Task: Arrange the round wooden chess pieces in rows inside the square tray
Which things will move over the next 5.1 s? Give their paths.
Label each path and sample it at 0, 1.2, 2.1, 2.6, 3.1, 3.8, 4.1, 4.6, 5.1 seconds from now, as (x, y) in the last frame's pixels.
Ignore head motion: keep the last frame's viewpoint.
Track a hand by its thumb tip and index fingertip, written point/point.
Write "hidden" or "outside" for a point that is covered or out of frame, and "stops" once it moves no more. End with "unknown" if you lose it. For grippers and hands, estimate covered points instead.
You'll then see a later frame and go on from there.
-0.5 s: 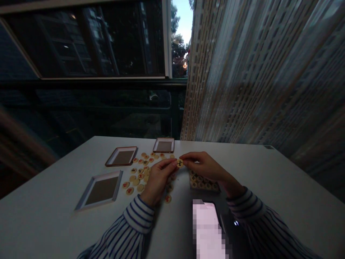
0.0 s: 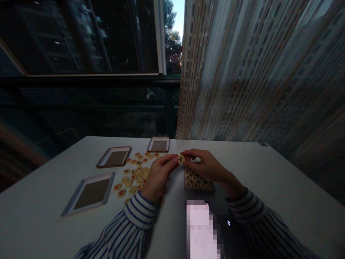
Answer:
round wooden chess piece with black character: (181, 159) (193, 153) (193, 154) (193, 155) (200, 162) (199, 165) stops
left hand: (179, 159)/(178, 156) (192, 152)/(192, 150) (191, 153)/(190, 151) (191, 154)/(191, 153) (188, 159)/(187, 155) (186, 163)/(185, 160) (186, 164)/(185, 161) (186, 164)/(185, 163) (186, 165)/(186, 164)
right hand: (185, 163)/(180, 155) (195, 157)/(192, 150) (194, 159)/(191, 152) (195, 160)/(193, 153) (201, 164)/(200, 162) (202, 166)/(203, 165) stops

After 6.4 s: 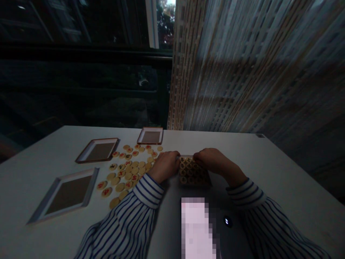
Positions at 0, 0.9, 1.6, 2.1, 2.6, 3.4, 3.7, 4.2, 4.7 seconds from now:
left hand: (181, 159)/(181, 158) (181, 159)/(181, 158) (181, 160)/(181, 158) (181, 159)/(181, 158) (180, 159)/(180, 157) (173, 145)/(173, 141) (166, 142)/(166, 138) (133, 150)/(134, 148) (111, 156)/(114, 152)
right hand: (197, 160)/(197, 161) (198, 159)/(199, 161) (198, 160)/(199, 162) (198, 160)/(199, 162) (203, 154)/(202, 156) (196, 152)/(193, 146) (194, 151)/(192, 144) (195, 147)/(193, 143) (187, 152)/(184, 147)

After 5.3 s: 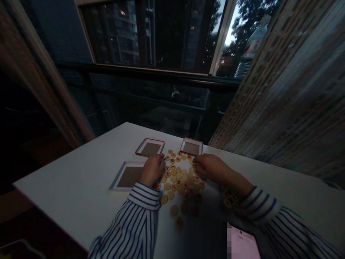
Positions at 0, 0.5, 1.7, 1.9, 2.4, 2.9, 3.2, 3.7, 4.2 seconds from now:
round wooden chess piece with black character: (172, 160) (172, 160) (170, 155) (170, 156) (175, 158) (184, 163) (193, 164) (212, 170) (226, 176)
left hand: (163, 160)/(164, 156) (163, 160)/(165, 156) (163, 156)/(166, 153) (166, 154)/(169, 152) (173, 156)/(175, 154) (183, 159)/(185, 158) (191, 161)/(195, 160) (211, 167)/(213, 164) (228, 171)/(228, 168)
right hand: (197, 165)/(194, 164) (177, 160)/(177, 160) (172, 158)/(171, 153) (170, 158)/(169, 153) (176, 162)/(175, 156) (187, 168)/(185, 160) (196, 171)/(194, 162) (214, 177)/(212, 168) (228, 182)/(228, 174)

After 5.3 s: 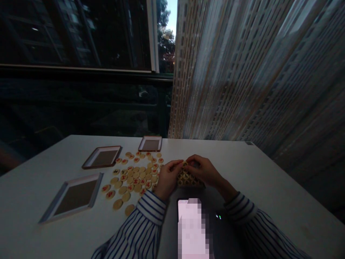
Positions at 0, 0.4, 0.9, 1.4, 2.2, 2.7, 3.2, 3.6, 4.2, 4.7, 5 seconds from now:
round wooden chess piece with black character: (184, 163) (184, 162) (184, 164) (182, 162) (190, 158) (195, 158) (196, 160) (197, 162) stops
left hand: (183, 164)/(185, 162) (184, 165)/(185, 162) (182, 163)/(183, 162) (180, 163)/(181, 161) (178, 168)/(179, 163) (177, 170)/(179, 165) stops
right hand: (185, 167)/(186, 164) (186, 162)/(185, 163) (185, 168)/(182, 162) (183, 166)/(180, 162) (192, 162)/(190, 156) (196, 161)/(195, 156) (197, 163)/(196, 160) (197, 165)/(195, 162) stops

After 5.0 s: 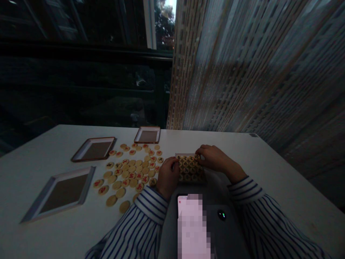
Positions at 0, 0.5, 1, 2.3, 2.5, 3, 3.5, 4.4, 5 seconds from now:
right hand: (199, 159)/(197, 156) (199, 160)/(197, 156) (199, 158)/(198, 157) (197, 159)/(199, 158) (198, 158)/(199, 158) (200, 157)/(199, 156) (199, 158)/(198, 158) (201, 165)/(197, 162) (201, 165)/(197, 163)

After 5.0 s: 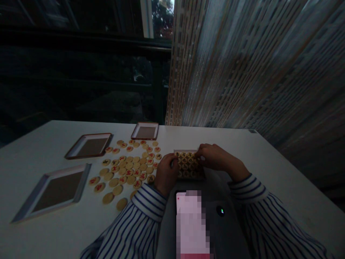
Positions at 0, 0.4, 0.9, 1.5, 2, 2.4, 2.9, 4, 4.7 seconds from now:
left hand: (175, 161)/(179, 158) (175, 161)/(179, 158) (175, 161)/(179, 158) (175, 161)/(179, 158) (175, 161)/(179, 158) (175, 161)/(179, 158) (173, 162)/(178, 157) (173, 158)/(176, 153) (158, 151)/(158, 145)
right hand: (200, 161)/(196, 160) (201, 161)/(196, 158) (202, 167)/(197, 164) (202, 166)/(199, 166) (203, 166)/(200, 166) (203, 160)/(201, 160) (202, 162)/(200, 162) (203, 151)/(203, 150) (213, 152)/(210, 151)

